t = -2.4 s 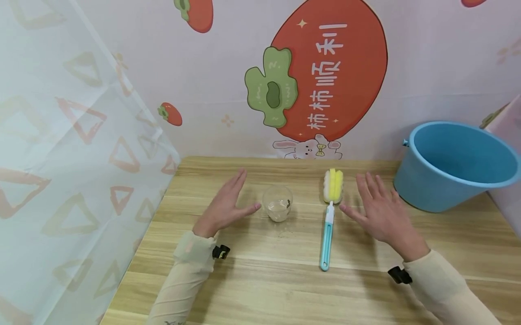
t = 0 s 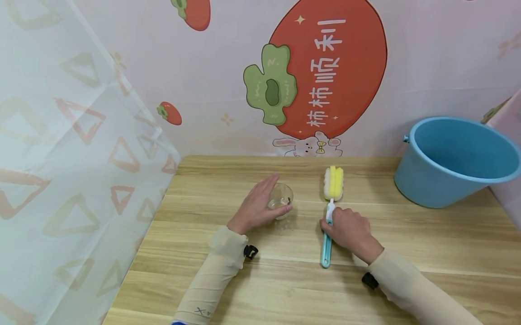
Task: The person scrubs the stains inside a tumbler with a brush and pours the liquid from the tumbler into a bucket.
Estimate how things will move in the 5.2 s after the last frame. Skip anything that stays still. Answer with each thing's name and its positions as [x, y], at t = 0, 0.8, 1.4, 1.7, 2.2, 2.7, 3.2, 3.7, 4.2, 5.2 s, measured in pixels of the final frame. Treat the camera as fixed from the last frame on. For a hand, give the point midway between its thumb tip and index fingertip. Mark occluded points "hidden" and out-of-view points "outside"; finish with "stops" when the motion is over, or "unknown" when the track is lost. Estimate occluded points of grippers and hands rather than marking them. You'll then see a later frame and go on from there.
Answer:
yellow sponge brush with teal handle: [330, 214] [336, 212] [335, 210] [333, 206] [326, 192] [329, 176] [334, 157] [325, 143] [306, 139] [285, 159]
right hand: [327, 227] [333, 225] [330, 215] [329, 204] [318, 204] [325, 175] [333, 151] [323, 133] [300, 128] [277, 148]

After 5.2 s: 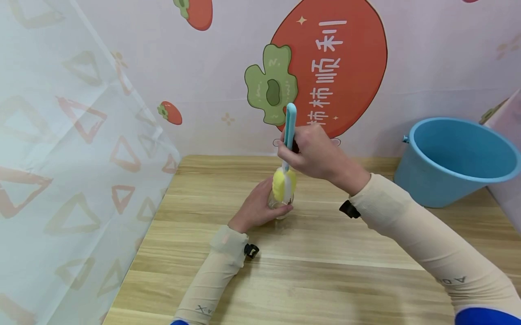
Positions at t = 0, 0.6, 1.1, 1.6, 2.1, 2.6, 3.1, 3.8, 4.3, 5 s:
yellow sponge brush with teal handle: [287, 158] [281, 168] [279, 172] [280, 171] [280, 174] [277, 175] [277, 171] [279, 171] [284, 169] [285, 166]
right hand: [279, 147] [273, 160] [270, 165] [272, 167] [271, 170] [270, 174] [268, 168] [268, 165] [281, 165] [282, 160]

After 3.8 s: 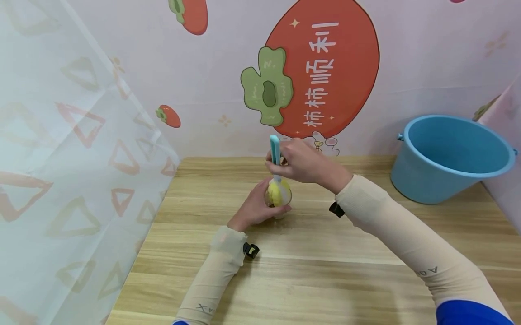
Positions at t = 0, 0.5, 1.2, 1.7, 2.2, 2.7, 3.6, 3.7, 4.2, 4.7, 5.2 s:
right hand: [265, 165] [278, 164] [279, 160] [278, 163] [277, 167] [275, 167] [276, 169] [275, 171] [269, 168] [277, 169] [268, 169]

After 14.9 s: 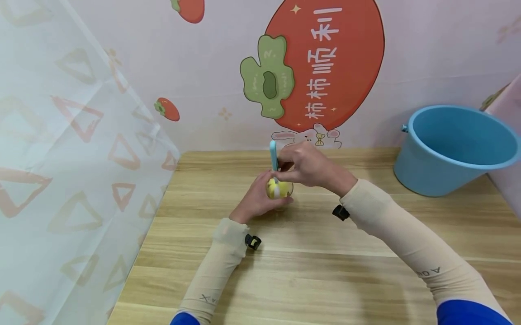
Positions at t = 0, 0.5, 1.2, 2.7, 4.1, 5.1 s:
yellow sponge brush with teal handle: [274, 171] [278, 164] [279, 159] [283, 166] [283, 158] [278, 166]
right hand: [272, 174] [272, 165] [273, 159] [276, 167] [277, 157] [273, 168]

